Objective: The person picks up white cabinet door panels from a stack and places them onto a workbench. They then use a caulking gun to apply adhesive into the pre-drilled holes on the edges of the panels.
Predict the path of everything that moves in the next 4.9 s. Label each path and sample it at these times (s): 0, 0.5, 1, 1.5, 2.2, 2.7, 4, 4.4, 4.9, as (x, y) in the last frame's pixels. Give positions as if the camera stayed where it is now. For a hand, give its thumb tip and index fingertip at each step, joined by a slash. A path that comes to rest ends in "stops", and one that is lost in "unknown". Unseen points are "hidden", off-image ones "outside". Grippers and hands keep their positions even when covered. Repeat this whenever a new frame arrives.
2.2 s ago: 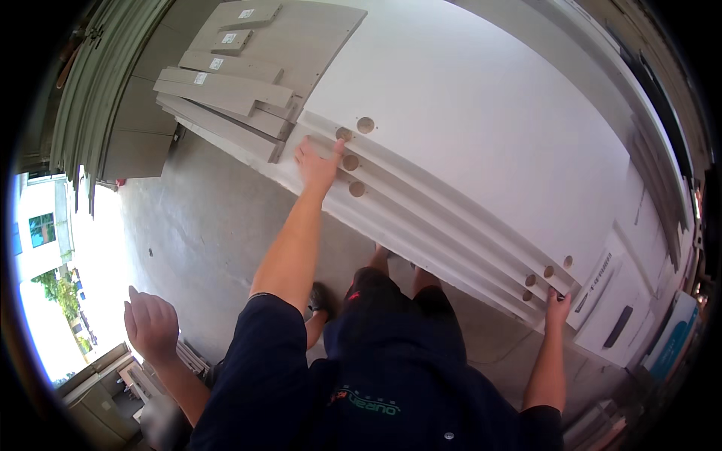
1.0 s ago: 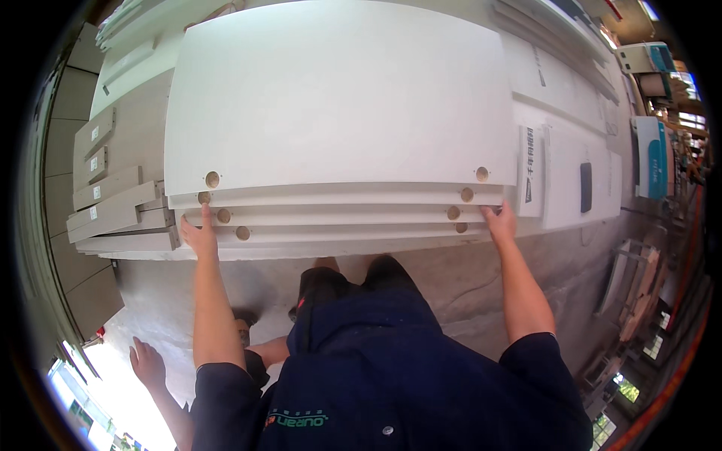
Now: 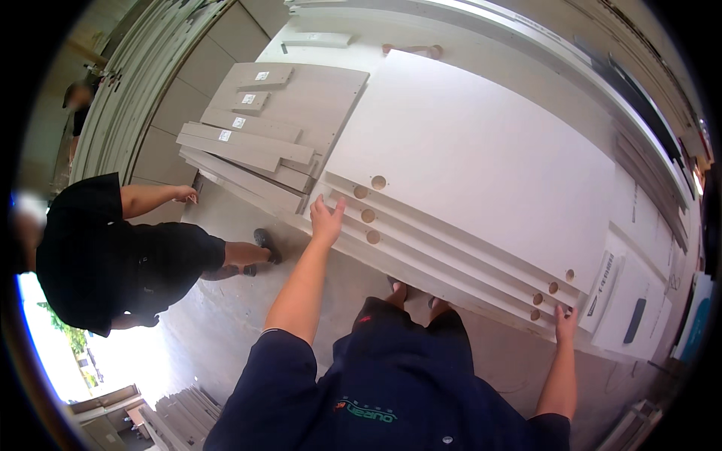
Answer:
left hand: (344, 201)/(320, 194) (327, 334)/(320, 337) (323, 356)/(329, 356) (277, 352)/(285, 354) (272, 328)/(280, 332) (264, 347)/(270, 351) (187, 148)/(190, 149) (187, 133)/(188, 136) (207, 74)/(210, 79)
right hand: (558, 307)/(569, 305) (541, 282)/(552, 270) (361, 183)/(344, 161) (364, 163)/(356, 165) (337, 177)/(326, 169) (285, 231)/(291, 219) (204, 162)/(211, 152) (208, 169)/(214, 165) (226, 3)/outside

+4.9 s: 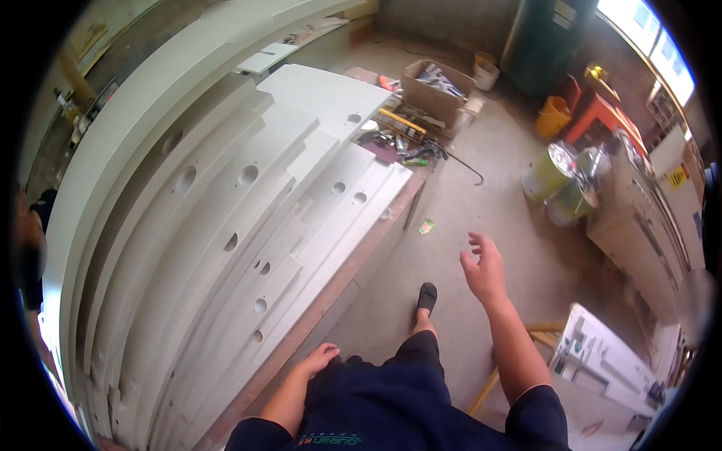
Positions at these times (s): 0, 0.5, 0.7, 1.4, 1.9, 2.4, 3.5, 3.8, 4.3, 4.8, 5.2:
yellow caulking gun: (402, 124) (405, 128) (396, 125) (454, 110) (380, 297) outside hidden hidden hidden hidden hidden
left hand: (339, 350)/(337, 348) (404, 374)/(411, 377) (428, 364)/(437, 365) (400, 355)/(399, 357) (413, 362)/(413, 363) (405, 437)/(405, 433) outside outside unknown
right hand: (465, 254)/(473, 235) (404, 137)/(408, 123) (399, 138)/(401, 123) (474, 140)/(471, 120) (409, 258)/(384, 259) outside unknown

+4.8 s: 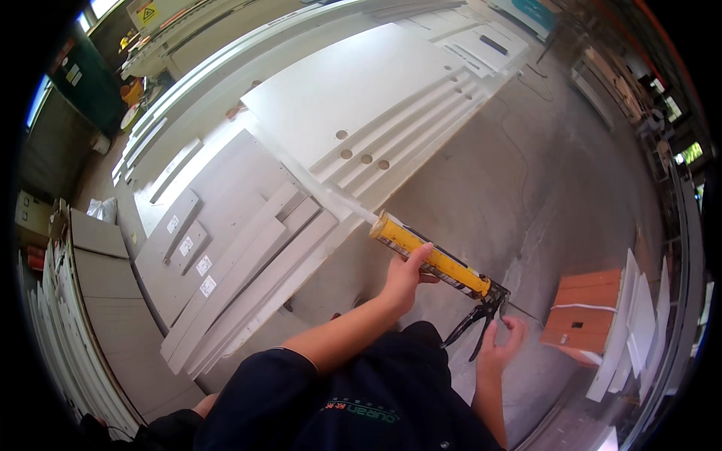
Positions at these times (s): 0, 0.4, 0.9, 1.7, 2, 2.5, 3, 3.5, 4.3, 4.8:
yellow caulking gun: (438, 263) (457, 171) (431, 128) (419, 122) (419, 120) (425, 131) (419, 134) (445, 137) (446, 142) (444, 149)
left hand: (427, 245)/(428, 249) (431, 160)/(442, 166) (402, 124)/(420, 126) (391, 124)/(410, 120) (391, 121)/(411, 117) (398, 133)/(416, 127) (393, 137)/(411, 129) (421, 136)/(438, 132) (421, 143)/(436, 137) (421, 151)/(437, 146)
right hand: (490, 326)/(508, 315) (530, 214)/(505, 210) (501, 144)/(492, 150) (484, 132)/(481, 135) (488, 131)/(484, 135) (496, 133)/(491, 139) (490, 135)/(488, 141) (515, 138)/(511, 145) (512, 141)/(509, 148) (505, 149)/(504, 155)

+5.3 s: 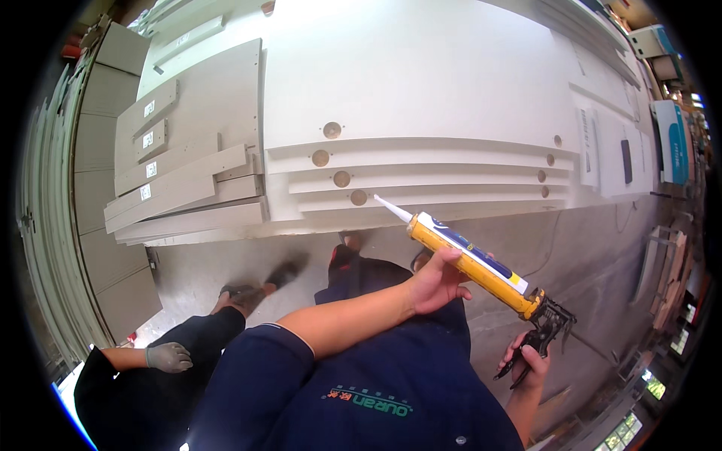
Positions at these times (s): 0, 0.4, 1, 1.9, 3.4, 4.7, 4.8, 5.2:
yellow caulking gun: (478, 267) (492, 271) (496, 271) (496, 267) (506, 261) (498, 298) (497, 317) (504, 322)
left hand: (460, 250)/(482, 253) (487, 255)/(493, 261) (486, 248)/(496, 258) (486, 242)/(496, 252) (500, 237)/(505, 250) (511, 273)/(501, 277) (518, 295)/(507, 294) (528, 317)/(517, 314)
right hand: (526, 349)/(519, 342) (517, 346)/(508, 342) (511, 342)/(505, 340) (513, 341)/(509, 338) (517, 342)/(510, 338) (455, 365)/(448, 355) (440, 367)/(436, 357) (445, 324)/(448, 313)

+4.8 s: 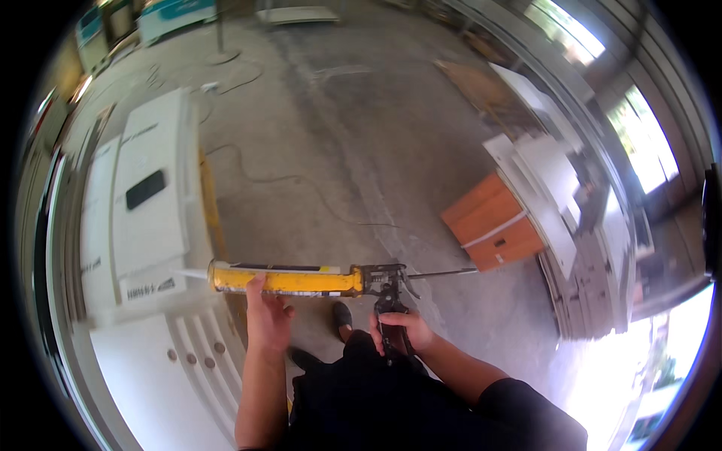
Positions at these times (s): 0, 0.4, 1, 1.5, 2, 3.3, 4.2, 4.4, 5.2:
yellow caulking gun: (302, 281) (316, 250) (342, 274) (346, 299) (358, 297) (352, 277) (320, 166) stops
left hand: (264, 276)/(276, 275) (302, 219)/(306, 230) (348, 253)/(346, 265) (363, 292)/(358, 302) (369, 284)/(364, 295) (355, 259)/(355, 271) (320, 157)/(324, 163) stops
right hand: (385, 317)/(376, 323) (331, 333)/(321, 329) (301, 326)/(302, 319) (305, 319)/(308, 317) (318, 316)/(319, 316) (321, 319)/(321, 316) (307, 190)/(308, 193) (304, 186)/(305, 189) (302, 191)/(308, 196)

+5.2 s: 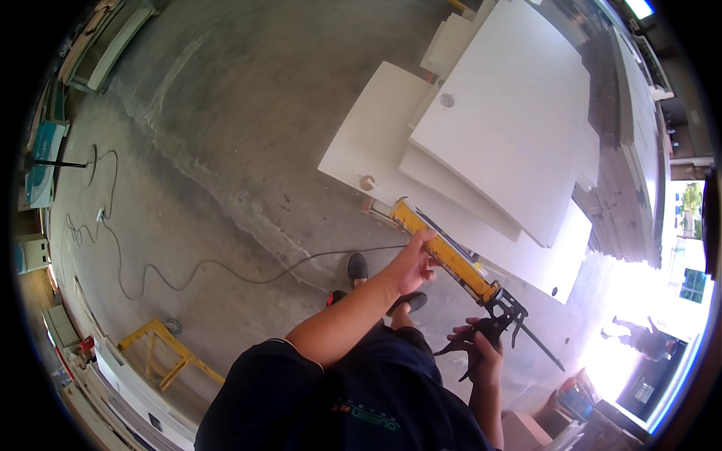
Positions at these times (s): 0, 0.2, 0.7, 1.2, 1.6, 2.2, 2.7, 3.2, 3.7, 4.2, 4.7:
yellow caulking gun: (449, 255) (448, 259) (448, 284) (490, 336) (511, 402) outside outside outside outside outside outside
left hand: (431, 232)/(443, 241) (433, 236)/(440, 245) (456, 275)/(450, 279) (516, 358)/(506, 348) (519, 426)/(521, 418) outside outside outside outside outside outside
right hand: (479, 335)/(471, 320) (495, 337)/(489, 316) (462, 333)/(480, 337) (466, 361)/(471, 363) (475, 406)/(468, 406) (474, 445)/(466, 442) outside outside outside outside outside

